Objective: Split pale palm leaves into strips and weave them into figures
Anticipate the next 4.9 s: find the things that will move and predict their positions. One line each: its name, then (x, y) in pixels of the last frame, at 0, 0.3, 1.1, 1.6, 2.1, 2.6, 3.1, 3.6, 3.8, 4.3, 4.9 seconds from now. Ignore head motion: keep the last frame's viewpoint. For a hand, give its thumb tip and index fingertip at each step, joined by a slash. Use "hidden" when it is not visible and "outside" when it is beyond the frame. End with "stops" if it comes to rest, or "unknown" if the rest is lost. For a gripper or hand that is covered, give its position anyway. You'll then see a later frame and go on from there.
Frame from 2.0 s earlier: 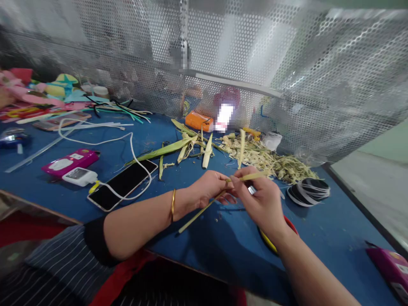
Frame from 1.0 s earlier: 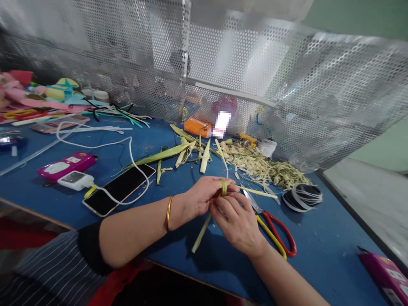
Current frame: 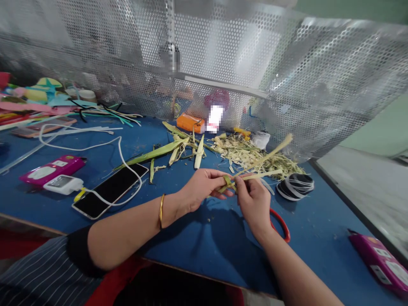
left hand: (232, 180)/(237, 182) (232, 190)/(241, 182) (228, 180)/(232, 178) (233, 188)/(238, 183) (236, 188)/(230, 182) (228, 179)/(221, 172) (228, 185)/(224, 179) (227, 183)/(224, 177) (229, 184)/(225, 178) stops
right hand: (238, 177)/(236, 184) (239, 176)/(238, 186) (229, 191)/(220, 187) (239, 178)/(243, 193) (236, 177)/(239, 192) (245, 188)/(236, 185) (254, 174)/(251, 181) (243, 189)/(246, 197) (242, 189)/(245, 197) stops

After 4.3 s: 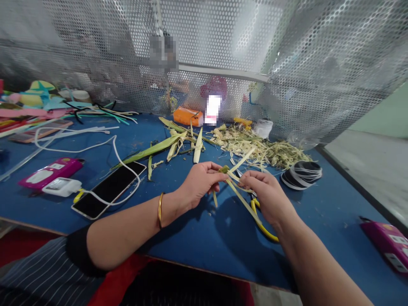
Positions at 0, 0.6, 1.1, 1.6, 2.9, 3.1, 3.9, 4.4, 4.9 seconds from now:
pale woven palm leaf strips: (226, 173) (228, 174) (230, 178) (225, 178) (227, 174) (228, 177) (218, 167) (218, 165) (220, 168)
left hand: (229, 176)/(224, 172) (230, 177)/(225, 174) (233, 183)/(228, 182) (229, 189)/(227, 188) (232, 180)/(227, 182) (234, 181)/(229, 186) (224, 168)/(226, 168) (223, 165)/(224, 166) (224, 169)/(222, 168)
right hand: (240, 180)/(243, 188) (239, 180)/(245, 188) (237, 174)/(232, 177) (219, 176)/(226, 178) (240, 182)/(241, 186) (241, 169)/(239, 176) (215, 186)/(225, 198) (230, 180)/(230, 186) (235, 177)/(241, 189)

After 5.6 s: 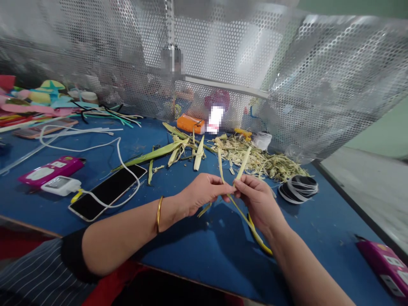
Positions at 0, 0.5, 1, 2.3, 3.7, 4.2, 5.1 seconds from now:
pale woven palm leaf strips: (229, 190) (230, 191) (232, 200) (221, 182) (224, 180) (228, 193) (228, 193)
left hand: (236, 189)/(231, 196) (236, 183)/(231, 199) (236, 200)/(230, 212) (227, 177)/(228, 176) (226, 172)/(228, 184) (237, 194)/(234, 200) (236, 187)/(235, 201)
right hand: (233, 180)/(237, 189) (252, 172)/(251, 184) (232, 182)/(238, 192) (218, 200)/(214, 203) (231, 183)/(230, 192) (233, 181)/(239, 198) (234, 178)/(229, 181)

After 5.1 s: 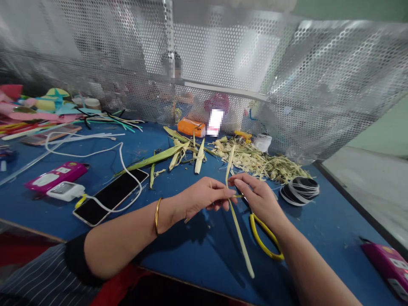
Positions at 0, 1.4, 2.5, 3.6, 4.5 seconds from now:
pale woven palm leaf strips: (229, 196) (208, 177) (225, 183) (220, 175) (231, 186)
left hand: (237, 191)/(237, 205) (211, 165)/(218, 171) (231, 176)/(223, 183) (222, 175)/(221, 176) (235, 195)/(229, 189)
right hand: (234, 181)/(230, 184) (218, 202)/(210, 196) (229, 178)/(233, 190) (229, 180)/(228, 188) (235, 181)/(241, 194)

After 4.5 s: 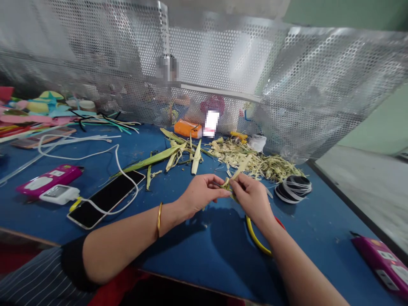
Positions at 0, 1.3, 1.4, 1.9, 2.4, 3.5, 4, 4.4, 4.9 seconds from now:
pale woven palm leaf strips: (227, 185) (220, 183) (220, 183) (224, 188) (227, 204) (230, 210) (218, 180) (216, 178) (220, 181)
left hand: (230, 194)/(225, 188) (221, 184)/(217, 180) (221, 184)/(217, 180) (225, 192)/(223, 184) (228, 209)/(230, 213) (237, 217)/(228, 221) (222, 180)/(219, 185) (224, 180)/(221, 183) (224, 187)/(221, 185)
right hand: (231, 180)/(237, 192) (231, 190)/(235, 196) (231, 191)/(235, 196) (227, 188)/(232, 191) (225, 193)/(230, 199) (237, 176)/(235, 177) (225, 197)/(232, 209) (223, 195)/(216, 190) (219, 201)/(212, 200)

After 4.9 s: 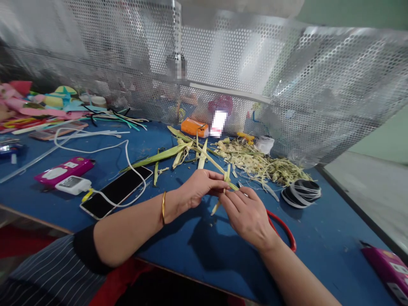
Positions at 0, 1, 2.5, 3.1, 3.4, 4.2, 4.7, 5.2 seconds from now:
pale woven palm leaf strips: (227, 180) (226, 177) (232, 194) (232, 203) (234, 210) (230, 187) (231, 195) (222, 172)
left hand: (231, 187)/(228, 185) (228, 178)/(230, 177) (235, 194)/(231, 198) (241, 199)/(230, 207) (243, 208)/(231, 216) (234, 176)/(234, 193) (240, 194)/(235, 202) (226, 176)/(228, 173)
right hand: (226, 201)/(218, 199) (232, 191)/(233, 183) (243, 181)/(244, 190) (238, 184)/(237, 190) (233, 187)/(238, 196) (261, 175)/(254, 185) (233, 183)/(236, 194) (288, 180)/(281, 181)

